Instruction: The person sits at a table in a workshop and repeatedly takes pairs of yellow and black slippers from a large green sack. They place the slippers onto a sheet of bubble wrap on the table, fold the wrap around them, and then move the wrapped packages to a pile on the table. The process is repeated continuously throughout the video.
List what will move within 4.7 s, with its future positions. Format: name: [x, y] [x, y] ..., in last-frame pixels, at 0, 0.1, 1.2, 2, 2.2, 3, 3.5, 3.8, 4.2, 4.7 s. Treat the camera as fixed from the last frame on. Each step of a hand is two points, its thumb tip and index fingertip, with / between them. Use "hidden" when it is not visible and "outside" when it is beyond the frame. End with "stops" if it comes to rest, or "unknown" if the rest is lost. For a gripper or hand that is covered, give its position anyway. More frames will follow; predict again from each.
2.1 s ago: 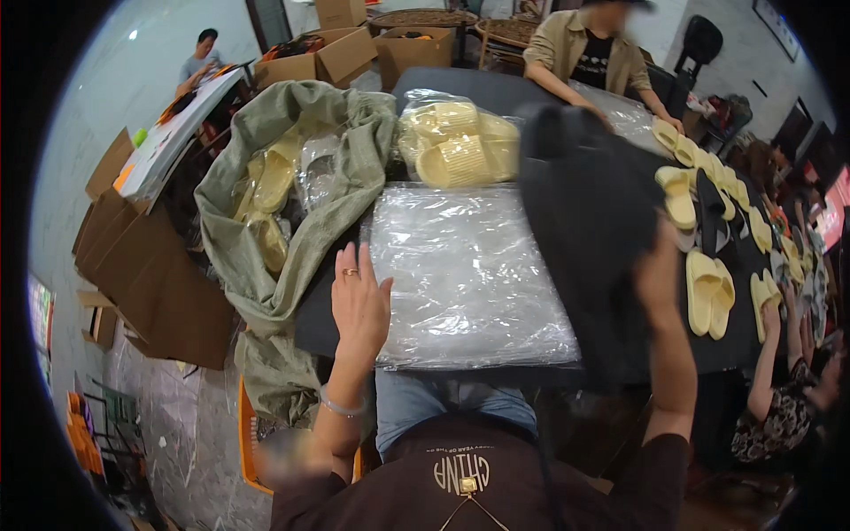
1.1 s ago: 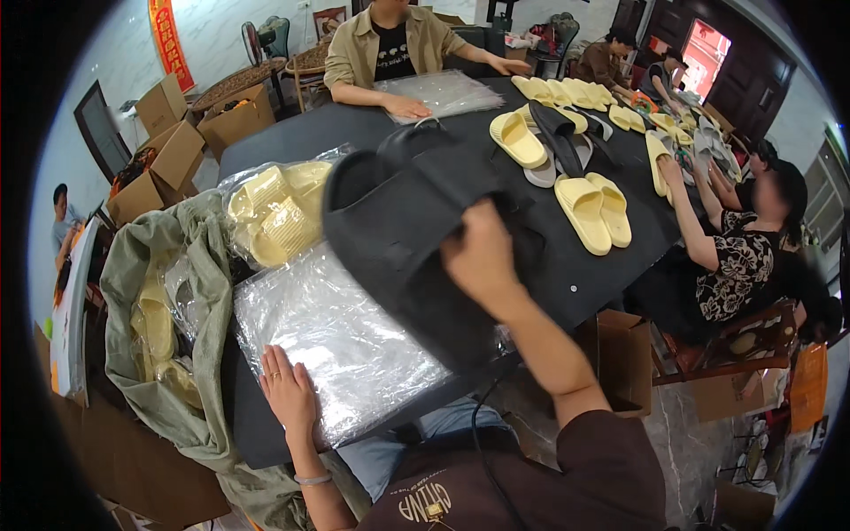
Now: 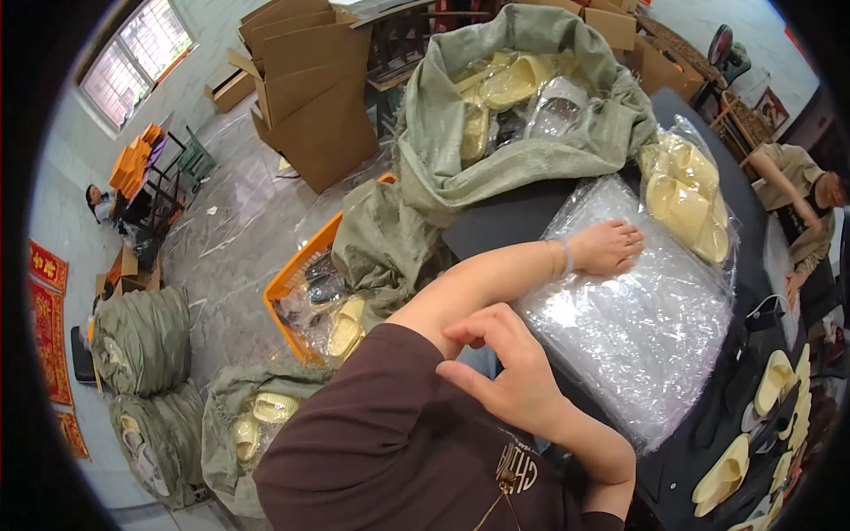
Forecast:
pair of light gray slippers: [558, 109] [558, 109] [558, 109] [554, 110] [549, 112] [656, 123] [645, 295] [630, 303] [630, 303] [641, 274]
clear plastic bag: [558, 106] [558, 106] [558, 106] [554, 110] [549, 112] [663, 126] [663, 285] [645, 307] [624, 297] [639, 276]
left hand: [630, 267]/[640, 246] [632, 265]/[640, 246] [636, 267]/[644, 251] [538, 117]/[523, 114] [542, 117]/[523, 116] [583, 114]/[588, 108] [588, 315]/[597, 309] [577, 386]/[585, 393] [559, 208]/[553, 197] [564, 188]/[550, 192]
right hand: [448, 360]/[457, 337] [446, 369]/[456, 351] [641, 353]/[501, 316] [607, 334]/[621, 316] [608, 334]/[622, 316] [630, 345]/[660, 320] [694, 365]/[705, 349] [673, 417]/[673, 405] [620, 352]/[642, 319] [651, 292]/[654, 269]

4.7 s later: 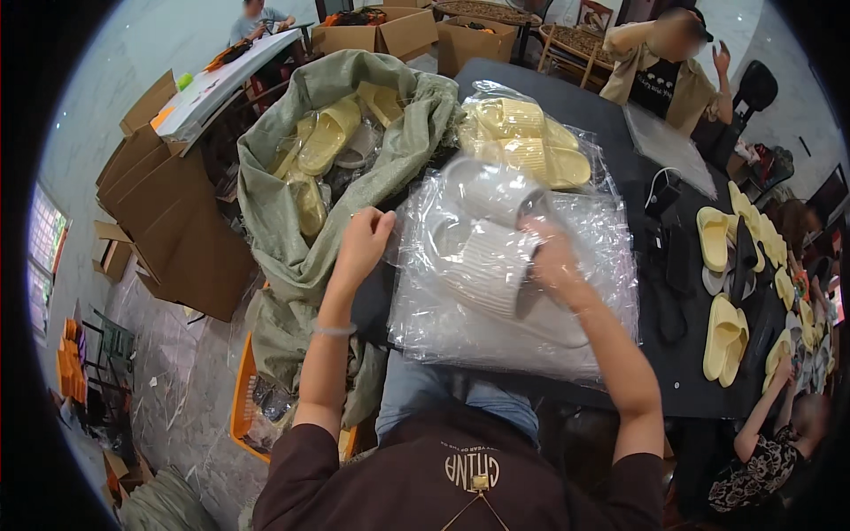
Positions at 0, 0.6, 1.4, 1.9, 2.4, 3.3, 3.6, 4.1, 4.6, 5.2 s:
pair of light gray slippers: [498, 246] [519, 277] [711, 244] [455, 272] [579, 273] [578, 279] [524, 278] [567, 304] [764, 250] [753, 271]
clear plastic bag: [489, 252] [513, 281] stops
left hand: [390, 216]/[382, 226] [433, 293]/[425, 259] [450, 276]/[448, 236] [444, 263]/[443, 233] [453, 254]/[443, 221] [444, 364]/[448, 346] [457, 329]/[457, 303] [454, 325]/[451, 292] [458, 329]/[455, 294] [470, 330]/[465, 293]
right hand: [522, 253]/[513, 231] [529, 279]/[524, 259] [724, 240]/[726, 215] [469, 264]/[467, 254] [585, 256]/[597, 256] [581, 257]/[598, 252] [524, 271]/[529, 256] [547, 293]/[559, 271] [776, 256]/[789, 256] [512, 278]/[515, 254]

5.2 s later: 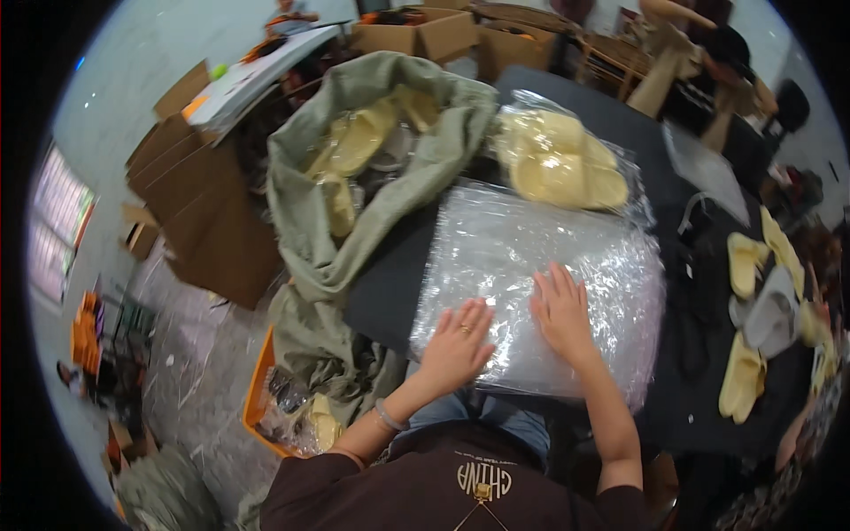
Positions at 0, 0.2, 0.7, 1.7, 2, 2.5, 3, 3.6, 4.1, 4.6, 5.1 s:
pair of yellow slippers: [356, 141] [356, 141] [356, 141] [371, 139] [488, 301] [499, 302] [526, 299] [542, 311] [542, 311] [542, 311] [528, 297]
clear plastic bag: [353, 143] [353, 143] [356, 142] [363, 139] [499, 299] [509, 306] [559, 310] [558, 310] [557, 309] [551, 311] [533, 303]
left hand: [491, 348]/[489, 311] [435, 278]/[436, 256] [362, 182]/[359, 174] [382, 74]/[380, 43] [593, 211]/[566, 202] [463, 227]/[450, 232] [438, 231]/[430, 244] [464, 311]/[462, 273] [487, 335]/[464, 278] [489, 336]/[464, 279] [494, 339]/[467, 279]
right hand: [538, 299]/[543, 274] [537, 302]/[541, 274] [533, 305]/[540, 276] [529, 302]/[536, 274] [565, 272]/[556, 258] [589, 371]/[627, 316] [680, 287]/[678, 279] [650, 278]/[633, 297] [633, 294]/[630, 287] [616, 315]/[617, 293] [535, 310]/[528, 281]

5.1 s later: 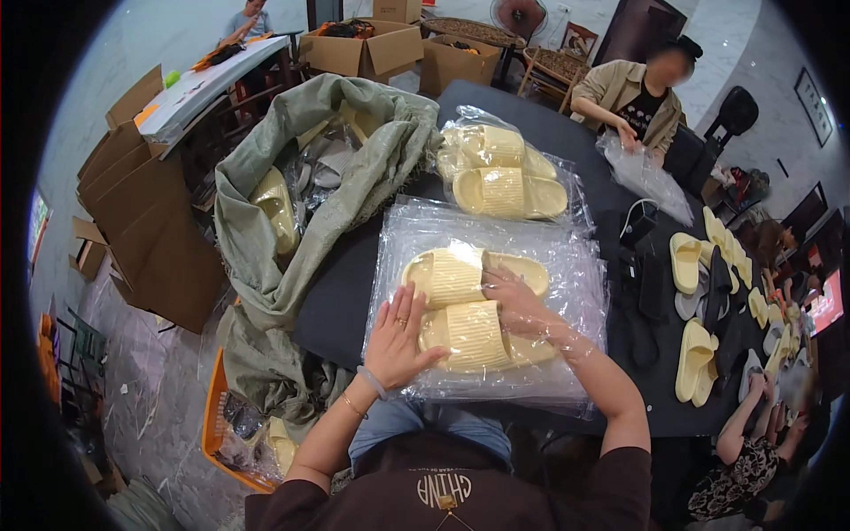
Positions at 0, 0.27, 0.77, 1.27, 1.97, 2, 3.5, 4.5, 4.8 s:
pair of yellow slippers: [475, 307] [548, 302] [664, 261] [476, 312] [556, 305] [558, 305] [553, 307] [559, 328] [517, 299]
left hand: [445, 350]/[414, 293] [448, 350]/[420, 294] [449, 352]/[428, 294] [427, 327]/[415, 292] [449, 282]/[435, 247] [442, 275]/[426, 240] [419, 393]/[416, 319] [419, 392]/[415, 320] [414, 334]/[411, 289]
right hand: [483, 319]/[474, 291] [562, 305]/[559, 286] [667, 265]/[676, 240] [477, 311]/[485, 296] [561, 294]/[575, 283] [561, 294]/[575, 283] [558, 290]/[569, 283] [565, 320]/[578, 305] [518, 296]/[529, 281]

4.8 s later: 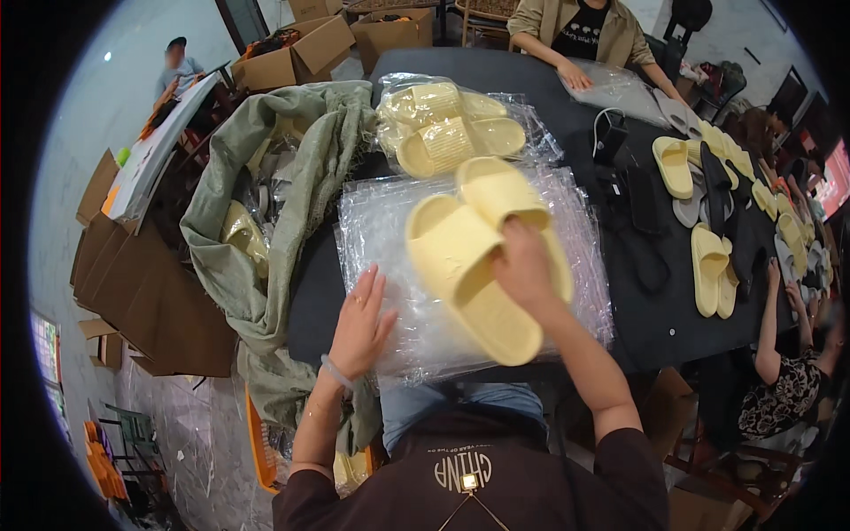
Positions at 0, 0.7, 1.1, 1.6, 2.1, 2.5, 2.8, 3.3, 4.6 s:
pair of yellow slippers: [487, 255] [535, 233] [761, 190] [748, 232] stops
pair of yellow slippers: [244, 238] [244, 238] [244, 238] [244, 238] [244, 238] [243, 224] [227, 206] [379, 178] [466, 254]
clear plastic bag: [247, 238] [247, 238] [247, 238] [247, 238] [235, 240] [246, 223] [230, 217] [396, 160] [481, 271]
left hand: [399, 319]/[383, 275] [398, 278]/[379, 245] [409, 273]/[388, 240] [409, 276]/[384, 242] [260, 254]/[252, 257] [271, 238]/[261, 245] [183, 162]/[192, 188] [280, 23]/[295, 51] [371, 319]/[362, 325]
right hand: [493, 251]/[500, 231] [529, 226]/[538, 209] [770, 189]/[782, 180] [461, 205]/[459, 197] [434, 248]/[429, 243] [442, 244]/[437, 239] [437, 245]/[435, 234] [462, 264]/[464, 223] [619, 240]/[609, 248]

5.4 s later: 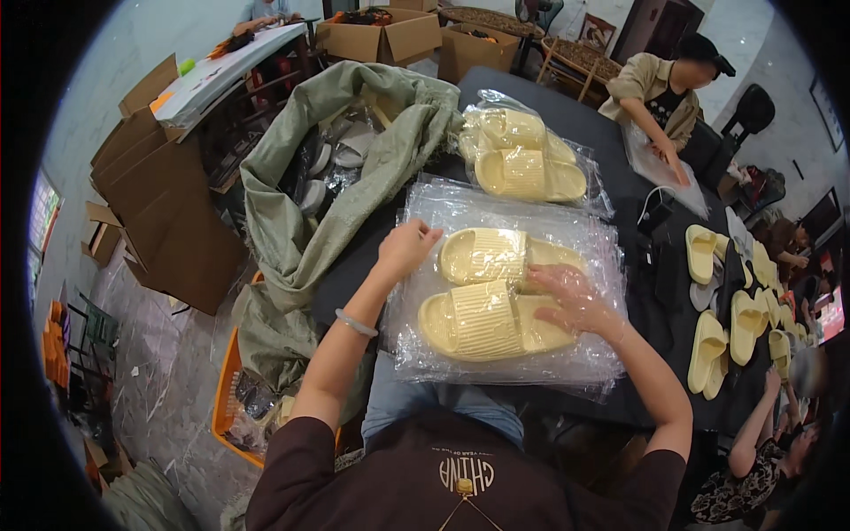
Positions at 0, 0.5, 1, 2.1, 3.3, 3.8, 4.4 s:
pair of yellow slippers: [502, 293] [538, 286] [676, 222] [572, 275] [579, 301] [769, 292] [725, 295]
left hand: [438, 232]/[425, 237] [419, 230]/[407, 237] [421, 232]/[410, 205] [440, 258]/[424, 225] [457, 325]/[445, 281] [469, 324]/[458, 279] [377, 241]/[378, 224]
right hand: [541, 312]/[533, 285] [546, 297]/[546, 277] [698, 230]/[693, 220] [574, 263]/[585, 275] [570, 293]/[581, 290] [776, 279]/[783, 295] [515, 304]/[511, 294]

